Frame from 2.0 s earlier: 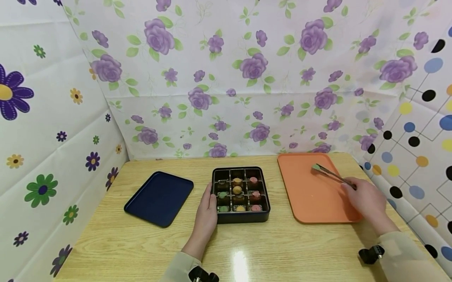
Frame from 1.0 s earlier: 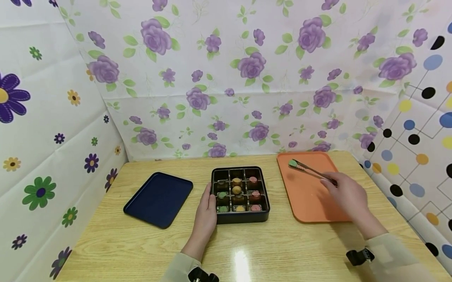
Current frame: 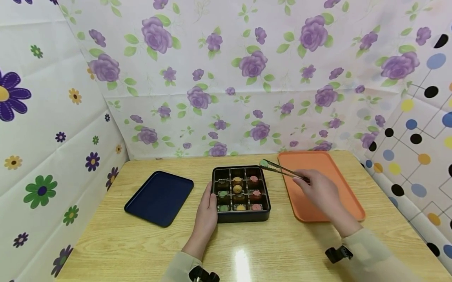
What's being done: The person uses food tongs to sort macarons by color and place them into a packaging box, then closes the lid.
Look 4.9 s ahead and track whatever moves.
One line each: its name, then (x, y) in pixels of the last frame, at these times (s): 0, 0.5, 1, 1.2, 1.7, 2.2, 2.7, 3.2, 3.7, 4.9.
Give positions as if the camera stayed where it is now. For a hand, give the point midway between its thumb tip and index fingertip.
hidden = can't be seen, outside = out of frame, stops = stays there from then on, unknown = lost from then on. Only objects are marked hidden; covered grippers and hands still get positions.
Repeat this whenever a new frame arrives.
green macaron: (263, 164) (247, 169) (235, 172) (231, 173) (225, 173) (224, 174) (223, 185) stops
metal food tongs: (287, 172) (271, 175) (256, 177) (252, 177) (246, 177) (245, 177) (244, 176) (249, 174) (261, 172) (308, 167)
right hand: (288, 175) (273, 178) (260, 178) (256, 178) (248, 178) (247, 178) (247, 178) (252, 177) (262, 174) (307, 172)

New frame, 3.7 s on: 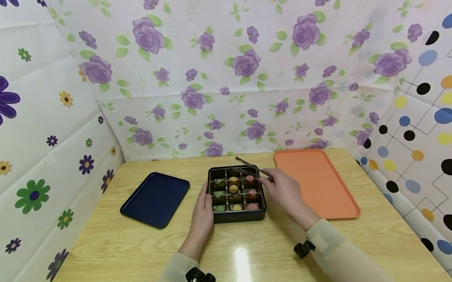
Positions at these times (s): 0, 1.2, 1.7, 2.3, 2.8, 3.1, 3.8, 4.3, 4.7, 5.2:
metal food tongs: (255, 172) (302, 166) (331, 169) (358, 173) (360, 177) (360, 178) (360, 185) stops
right hand: (258, 173) (302, 171) (331, 175) (358, 180) (364, 186) (361, 192) (348, 178) (311, 169) (282, 167) (244, 177)

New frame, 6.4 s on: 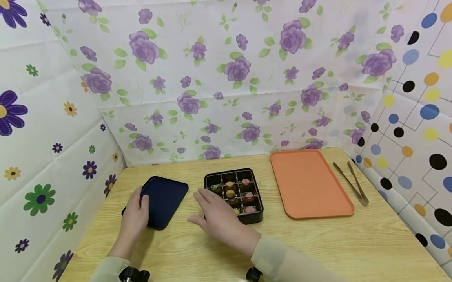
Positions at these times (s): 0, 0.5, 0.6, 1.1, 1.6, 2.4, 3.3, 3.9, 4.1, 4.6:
dark blue square lid: (155, 202) (155, 202) (155, 202) (155, 202) (155, 203) (159, 203) (157, 208) (165, 189) (167, 185) (178, 178)
left hand: (143, 189) (133, 188) (133, 188) (129, 188) (132, 189) (136, 195) (130, 197) (140, 184) (141, 181) (152, 173)
right hand: (190, 203) (173, 213) (171, 216) (166, 221) (168, 222) (167, 220) (164, 218) (175, 196) (177, 189) (194, 179)

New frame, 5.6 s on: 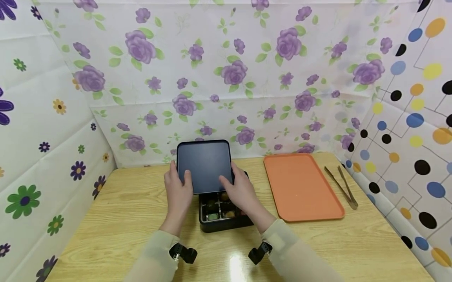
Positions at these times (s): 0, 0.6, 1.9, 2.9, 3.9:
dark blue square lid: (204, 167) (218, 161) (223, 157) (227, 168) (227, 186)
left hand: (178, 164) (190, 161) (193, 157) (193, 169) (205, 186)
right hand: (224, 167) (238, 163) (247, 155) (255, 160) (249, 177)

